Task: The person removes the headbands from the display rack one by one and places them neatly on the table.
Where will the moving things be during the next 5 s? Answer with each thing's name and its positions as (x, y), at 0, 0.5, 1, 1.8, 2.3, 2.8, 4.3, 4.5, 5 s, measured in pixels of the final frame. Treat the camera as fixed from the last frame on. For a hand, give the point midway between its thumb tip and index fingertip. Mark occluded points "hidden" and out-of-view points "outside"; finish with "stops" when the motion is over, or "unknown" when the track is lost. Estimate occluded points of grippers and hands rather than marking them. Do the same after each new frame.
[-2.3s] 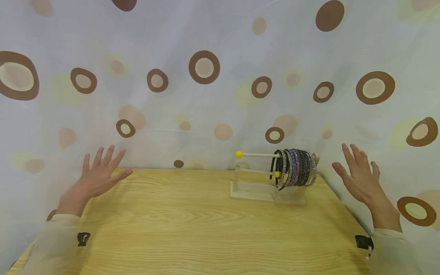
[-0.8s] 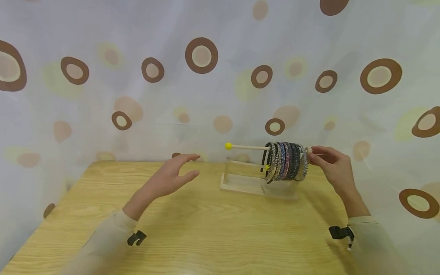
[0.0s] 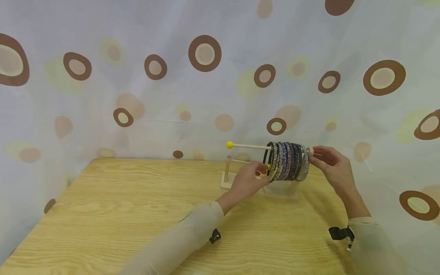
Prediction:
silver rhinestone headband: (272, 161) (274, 160) (273, 158) (271, 142) (262, 131) (237, 123) (114, 169) (110, 168) (107, 169)
left hand: (272, 172) (276, 174) (274, 168) (269, 152) (259, 142) (231, 132) (108, 164) (104, 167) (102, 169)

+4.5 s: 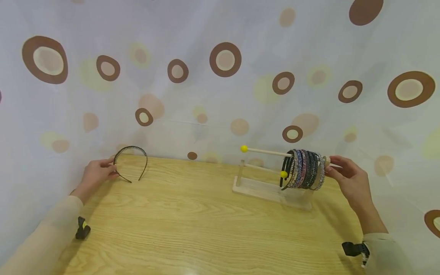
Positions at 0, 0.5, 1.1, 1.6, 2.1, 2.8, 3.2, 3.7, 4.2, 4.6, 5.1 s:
silver rhinestone headband: (290, 169) (290, 169) (290, 169) (290, 169) (290, 169) (290, 169) (290, 169) (292, 168) (290, 167) (286, 162) (281, 150)
left hand: (125, 161) (123, 163) (122, 162) (146, 150) (206, 160) (275, 180) (292, 181) (296, 173) (293, 169) (290, 164) (283, 152)

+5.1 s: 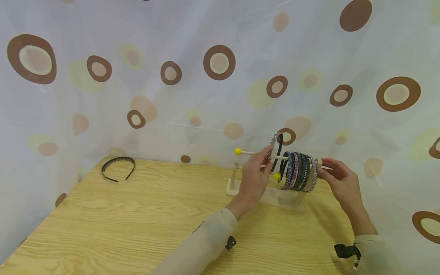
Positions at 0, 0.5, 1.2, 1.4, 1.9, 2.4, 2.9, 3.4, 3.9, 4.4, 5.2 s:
silver rhinestone headband: (274, 152) (264, 139) (228, 128) (210, 129) (171, 145) (138, 166) (121, 182) (113, 189) (108, 191) stops
left hand: (276, 154) (262, 141) (222, 131) (204, 131) (164, 143) (134, 157) (117, 172) (106, 184) (100, 181) (133, 160) (247, 164)

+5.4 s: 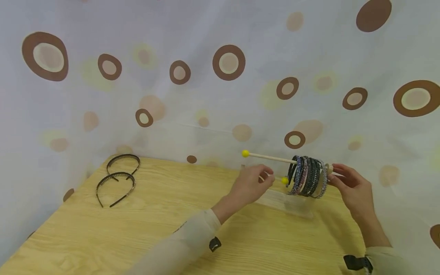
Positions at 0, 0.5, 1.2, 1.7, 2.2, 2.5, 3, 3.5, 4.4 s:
blue rhinestone headband: (296, 175) (296, 175) (295, 174) (291, 169) (282, 166) (275, 162) (259, 153) (242, 144) (187, 149)
left hand: (276, 173) (296, 174) (301, 180) (296, 174) (284, 169) (269, 163) (248, 149) (229, 138) (180, 136)

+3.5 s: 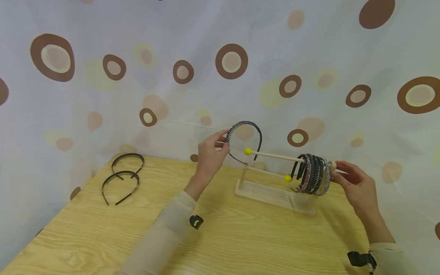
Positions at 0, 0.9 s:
blue rhinestone headband: (245, 142) (190, 148)
left hand: (233, 137) (183, 135)

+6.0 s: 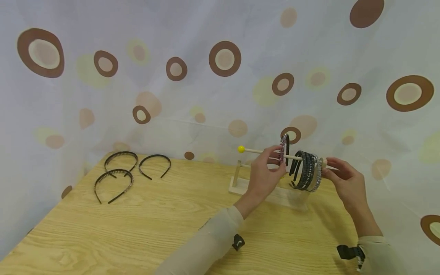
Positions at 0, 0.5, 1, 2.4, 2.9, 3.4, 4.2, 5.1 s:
pink rhinestone headband: (284, 154) (273, 140) (254, 135) (172, 169) (155, 182) (149, 182) stops
left hand: (287, 154) (271, 143) (248, 135) (165, 156) (152, 167) (144, 170) (157, 165) (270, 172)

